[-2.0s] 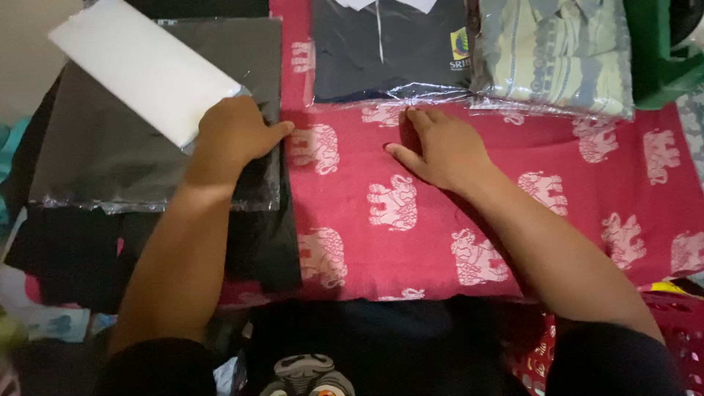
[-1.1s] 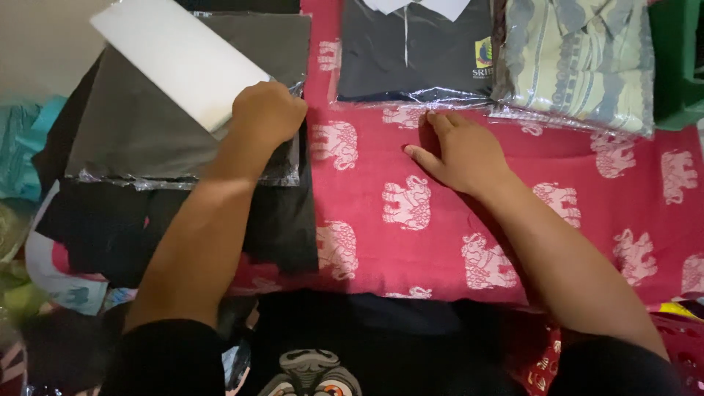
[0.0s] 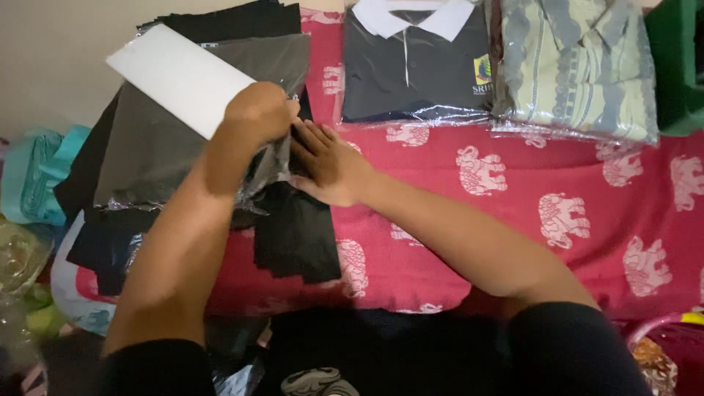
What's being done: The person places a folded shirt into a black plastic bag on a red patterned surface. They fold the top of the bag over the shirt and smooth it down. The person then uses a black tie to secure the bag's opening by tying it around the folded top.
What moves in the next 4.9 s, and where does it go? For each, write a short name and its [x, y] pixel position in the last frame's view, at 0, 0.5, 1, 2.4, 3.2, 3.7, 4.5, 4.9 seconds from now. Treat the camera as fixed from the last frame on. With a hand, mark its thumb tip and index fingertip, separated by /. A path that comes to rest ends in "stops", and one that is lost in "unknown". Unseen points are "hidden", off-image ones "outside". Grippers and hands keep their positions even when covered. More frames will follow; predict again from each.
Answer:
white plastic bag pack: [192, 82] [180, 78] [187, 65] [174, 69] stops
stack of clear plastic sleeves: [187, 137] [195, 128] [223, 111] [196, 121] stops
left hand: [290, 109]/[277, 117] [280, 63]/[283, 75] [305, 71]/[278, 87] [286, 133]/[290, 116] [283, 125]/[285, 116] [275, 117]/[275, 124] [302, 100]/[303, 96] [300, 100]/[284, 107]
right hand: [290, 180]/[286, 140] [285, 182]/[287, 146] [293, 167]/[315, 170] [321, 129]/[320, 97] [331, 121]/[316, 99] [320, 124]/[316, 108] [323, 103]/[315, 90] [304, 132]/[299, 111]

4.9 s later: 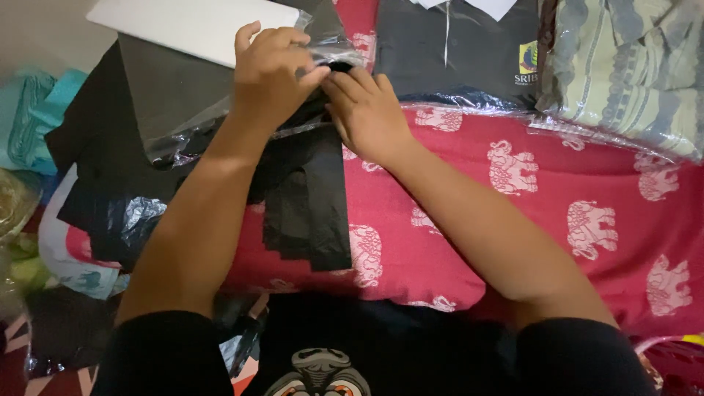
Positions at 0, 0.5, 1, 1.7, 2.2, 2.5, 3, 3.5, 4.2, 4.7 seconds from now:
left hand: [326, 71]/[308, 77] [301, 107]/[296, 90] [299, 89]/[296, 94] [297, 92]/[291, 97] [305, 101]/[301, 95] [302, 87]/[294, 104] [301, 93]/[294, 114] [306, 107]/[310, 114] [314, 90]/[301, 106] [313, 102]/[314, 91]
right hand: [327, 106]/[325, 83] [334, 104]/[323, 78] [334, 105]/[323, 80] [319, 117]/[316, 98] [310, 143]/[316, 104] [308, 140]/[312, 94] [309, 138]/[316, 101] [308, 144]/[328, 121] [316, 133]/[333, 126] [317, 129]/[336, 127]

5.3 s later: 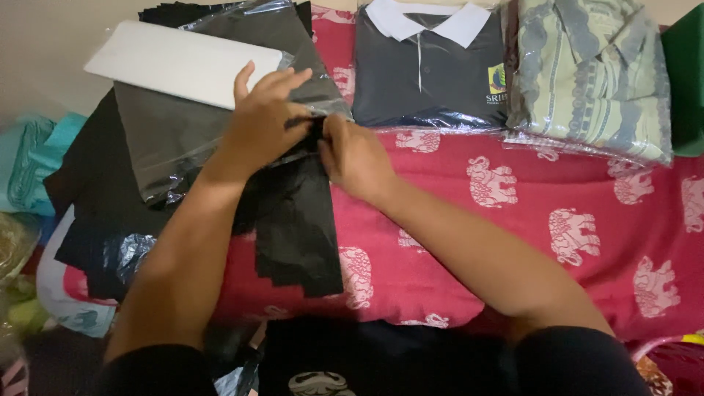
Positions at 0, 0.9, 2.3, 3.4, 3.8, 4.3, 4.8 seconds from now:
black plastic carrier bag: hidden hidden [280, 178] [279, 181] [290, 181] [313, 198] [378, 221]
left hand: [309, 124]/[309, 120] [316, 127]/[319, 113] [311, 106]/[310, 106] [332, 128]/[348, 106] [331, 129]/[349, 105] [333, 124]/[349, 106] [333, 121]/[349, 89]
right hand: [325, 144]/[331, 138] [328, 134]/[336, 138] [314, 169]/[317, 172] [321, 189]/[319, 177] [340, 200]/[336, 196] [392, 244]/[391, 238] [530, 256]/[526, 236]

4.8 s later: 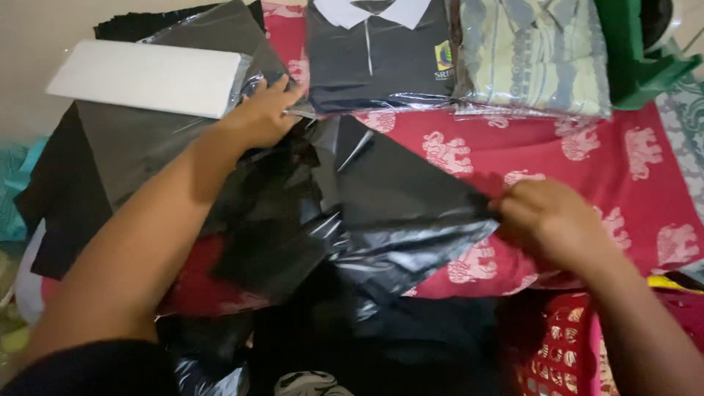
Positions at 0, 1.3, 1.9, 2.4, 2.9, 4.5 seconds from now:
black plastic carrier bag: [352, 209] [396, 203] [343, 139] [266, 118] [275, 91] [255, 232]
black plastic carrier bag: [352, 209] [403, 206] [345, 139] [268, 114] [279, 72] [254, 66]
left hand: [295, 115]/[308, 83] [187, 79]/[183, 102] [151, 37]/[136, 46] [68, 0]/[54, 10] [297, 14]/[302, 27] [321, 351]/[345, 329]
right hand: [500, 224]/[492, 204] [576, 97]/[590, 97] [501, 13]/[518, 30] outside/[424, 8] outside [339, 39]/[355, 42]

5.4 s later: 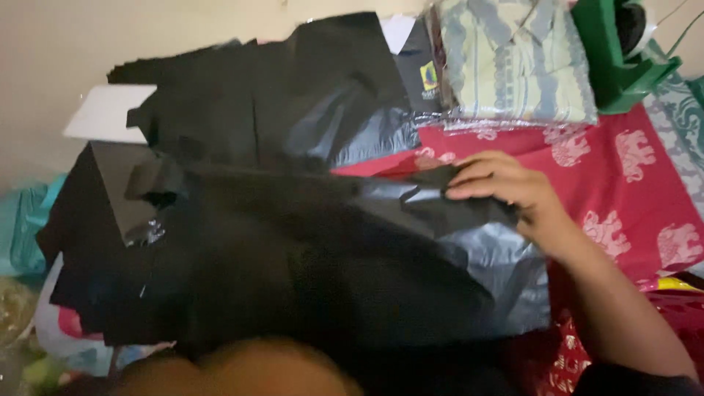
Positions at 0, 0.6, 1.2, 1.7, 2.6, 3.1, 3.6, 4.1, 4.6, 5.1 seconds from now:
black plastic carrier bag: [352, 264] [424, 223] [316, 165] [347, 162] [400, 160] [502, 128] [416, 158] [275, 185] [300, 196] [289, 193]
left hand: [329, 242]/[323, 228] [200, 126]/[177, 133] [463, 194]/[347, 87] [350, 94]/[350, 76] [194, 148]/[177, 137] [211, 169]/[183, 148] [202, 133]/[180, 106] [168, 213]/[147, 246] [212, 176]/[190, 117] [203, 85]/[119, 61]
right hand: [480, 207]/[450, 198] [573, 170]/[546, 146] [402, 72]/[417, 47] [438, 48]/[513, 10] [451, 140]/[466, 114] [590, 72]/[598, 59] [354, 94]/[322, 89] [316, 266]/[295, 219] [405, 201]/[395, 175] [395, 196]/[385, 163]

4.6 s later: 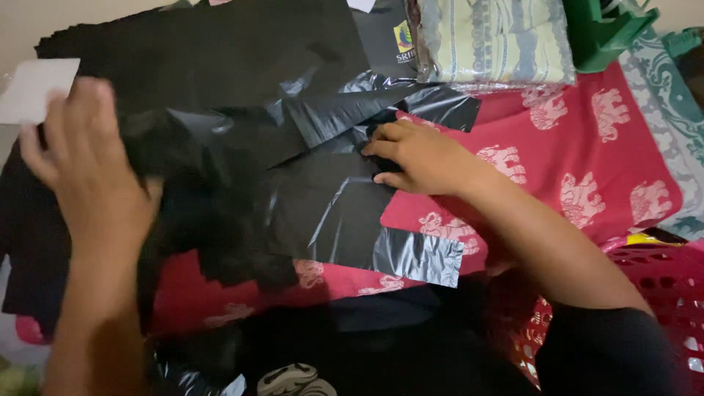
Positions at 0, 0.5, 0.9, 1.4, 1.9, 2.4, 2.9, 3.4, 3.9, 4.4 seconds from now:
black plastic carrier bag: [259, 181] [251, 178] [241, 175] [243, 161] [238, 161] [239, 150] [241, 153] [234, 158] stops
left hand: [157, 164]/[114, 97] [143, 59]/[30, 32] [246, 105]/[209, 80] [231, 101]/[196, 77] [207, 98]/[184, 79] [200, 102]/[145, 81] [199, 104]/[145, 85] [192, 99]/[146, 81] stops
right hand: [376, 180]/[364, 154] [364, 177]/[352, 140] [347, 159]/[337, 109] [411, 90]/[423, 84] [427, 90]/[432, 91] [428, 97]/[436, 92] [433, 86]/[446, 90] [443, 82]/[457, 99] [446, 78]/[463, 100] [446, 76]/[458, 97]

